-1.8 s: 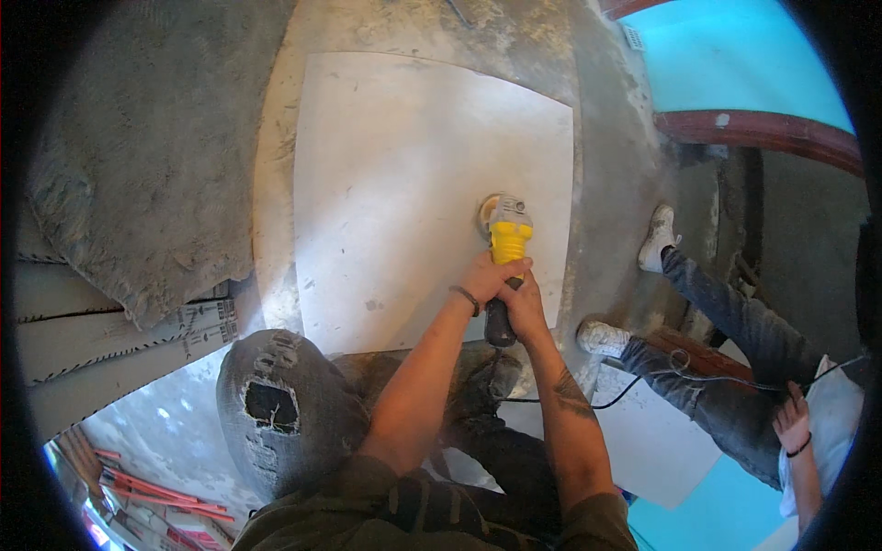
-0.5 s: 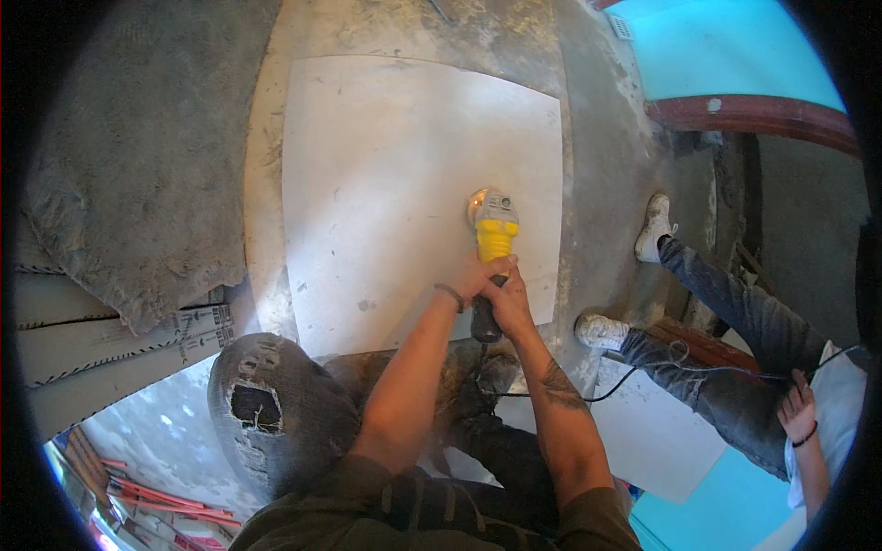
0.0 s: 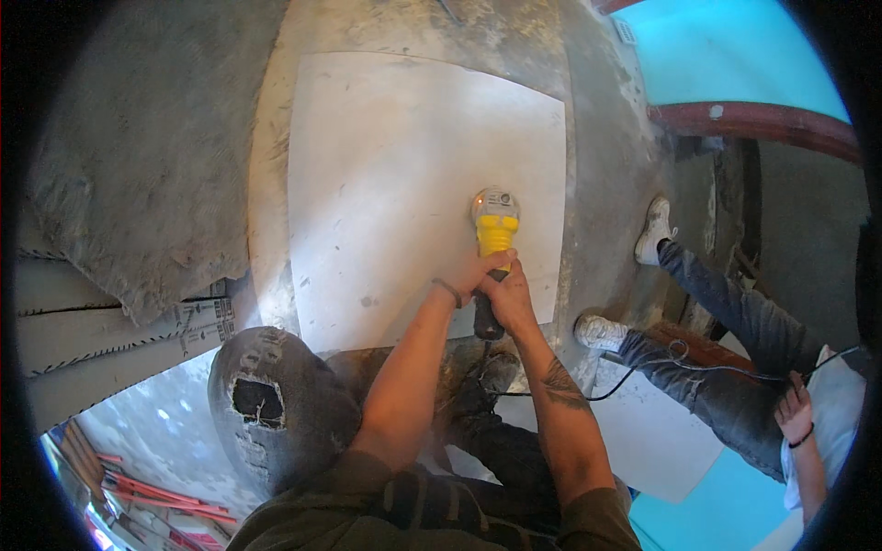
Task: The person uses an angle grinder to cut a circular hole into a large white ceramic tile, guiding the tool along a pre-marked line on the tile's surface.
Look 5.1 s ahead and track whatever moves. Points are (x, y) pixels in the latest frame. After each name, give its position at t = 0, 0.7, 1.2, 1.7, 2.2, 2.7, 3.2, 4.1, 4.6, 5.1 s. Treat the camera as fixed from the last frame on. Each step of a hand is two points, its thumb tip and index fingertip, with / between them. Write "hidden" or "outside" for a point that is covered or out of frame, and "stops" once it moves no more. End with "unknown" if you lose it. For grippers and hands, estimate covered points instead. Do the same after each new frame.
yellow and black angle grinder: (495, 253) (512, 258) (502, 246) (535, 260) (502, 259) (496, 248) (505, 263) (521, 252) stops
left hand: (513, 252)/(506, 252) (534, 261)/(524, 264) (525, 242)/(518, 248) (553, 267)/(543, 264) (527, 269)/(515, 268) (521, 263)/(498, 263) (522, 284)/(514, 272) (545, 257)/(525, 261) (547, 259)/(520, 261) (547, 259)/(516, 259)
right hand: (474, 276)/(496, 256) (497, 282)/(505, 264) (489, 268)/(498, 257) (516, 284)/(520, 268) (487, 278)/(490, 268) (493, 269)/(486, 257) (490, 286)/(491, 272) (516, 271)/(508, 269) stops

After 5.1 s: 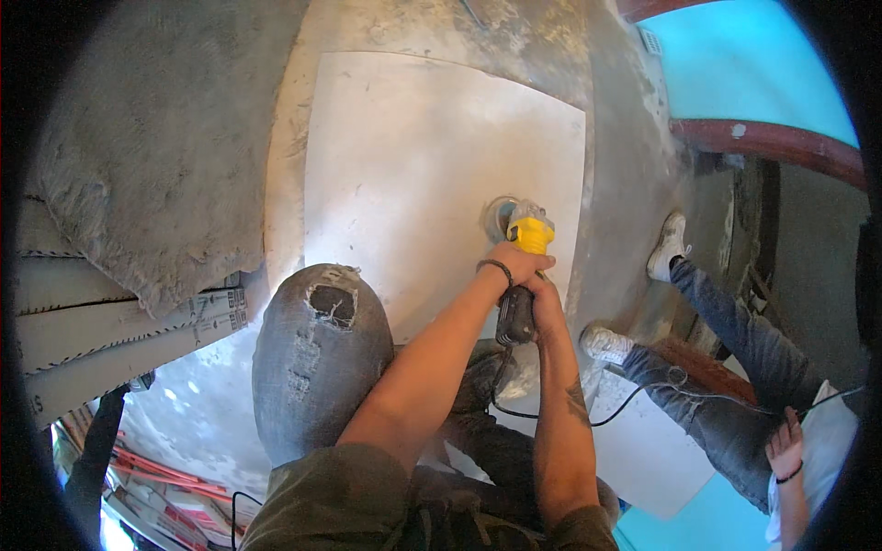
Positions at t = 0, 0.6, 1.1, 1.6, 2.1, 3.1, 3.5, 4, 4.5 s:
left hand: (551, 263)/(522, 261) (552, 262)/(524, 262) (551, 259)/(522, 263) (548, 266)/(528, 272) (539, 246)/(531, 255) (545, 248)/(532, 258) (541, 246)/(535, 253) (554, 271)/(540, 275) (547, 247)/(532, 258)
right hand: (519, 271)/(512, 269) (520, 269)/(510, 270) (517, 268)/(508, 269) (513, 275)/(509, 269) (501, 266)/(503, 264) unknown

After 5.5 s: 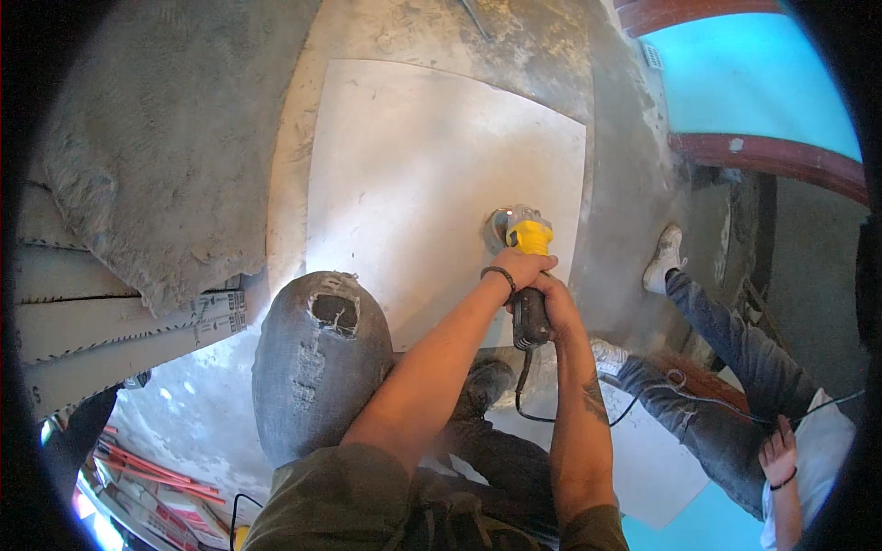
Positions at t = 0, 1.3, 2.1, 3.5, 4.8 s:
yellow and black angle grinder: (529, 253) (511, 283) (515, 276) (514, 270) (518, 266)
left hand: (552, 261)/(534, 273) (529, 294)/(513, 282) (534, 288)/(516, 286) (527, 278)/(513, 281) (532, 272)/(520, 277)
right hand: (526, 274)/(513, 284) (507, 317)/(509, 282) (514, 312)/(508, 285) (512, 304)/(501, 282) (519, 298)/(504, 287)

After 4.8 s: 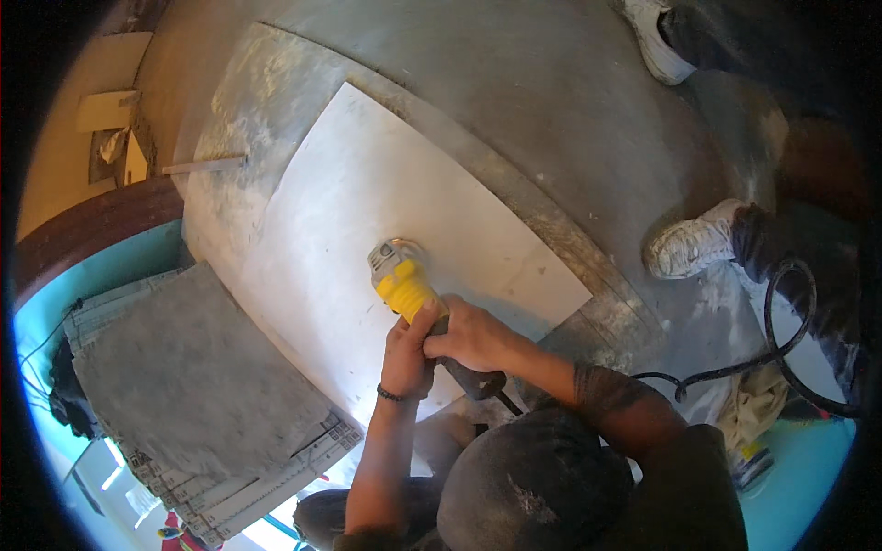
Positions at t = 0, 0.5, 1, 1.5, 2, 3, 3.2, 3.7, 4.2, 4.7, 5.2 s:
yellow and black angle grinder: (416, 304) (411, 297) (416, 337) (368, 407) (339, 490) (337, 326) (260, 173) (251, 114) (243, 108) (243, 127) (243, 127)
left hand: (425, 302)/(438, 303) (417, 298)/(435, 298) (423, 343)/(434, 325) (374, 387)/(393, 348) (387, 373)/(409, 335) (452, 292)/(435, 265) (433, 319)/(372, 299) (441, 328)/(383, 308) (438, 328)/(380, 307) (374, 423)/(354, 409) (394, 379)/(384, 381)
right hand: (427, 346)/(448, 315) (424, 343)/(445, 309) (443, 379)/(446, 330) (426, 404)/(396, 349) (441, 413)/(414, 349) (466, 280)/(465, 234) (383, 139)/(388, 99) (329, 83)/(324, 53) (339, 80)/(324, 42) (542, 292)/(562, 245) (550, 249)/(574, 239)

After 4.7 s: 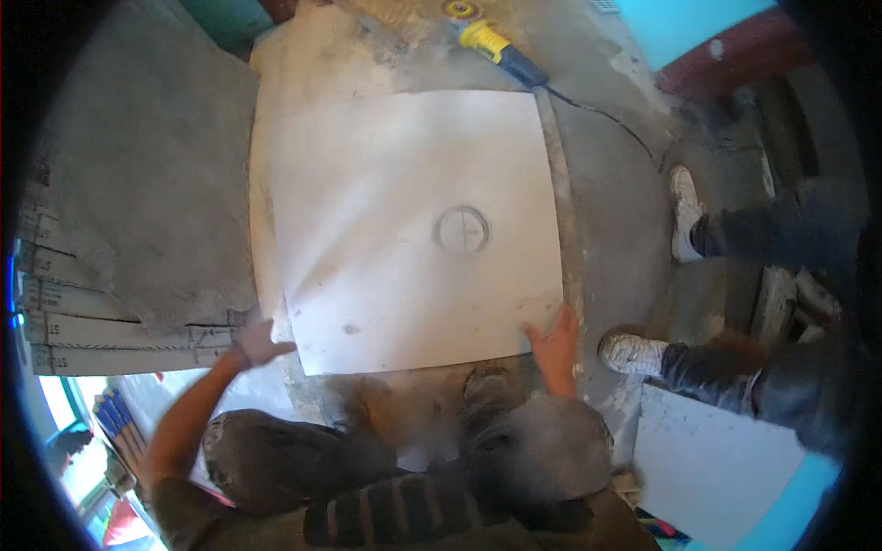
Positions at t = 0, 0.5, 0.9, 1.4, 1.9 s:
left hand: (288, 352)/(264, 328) (318, 326)/(301, 322) (265, 315)/(285, 316) (272, 316)/(292, 321) (279, 323)/(293, 324)
right hand: (520, 325)/(552, 303) (542, 301)/(553, 306) (567, 295)/(572, 307) (555, 198)/(584, 240) (530, 158)/(525, 160)

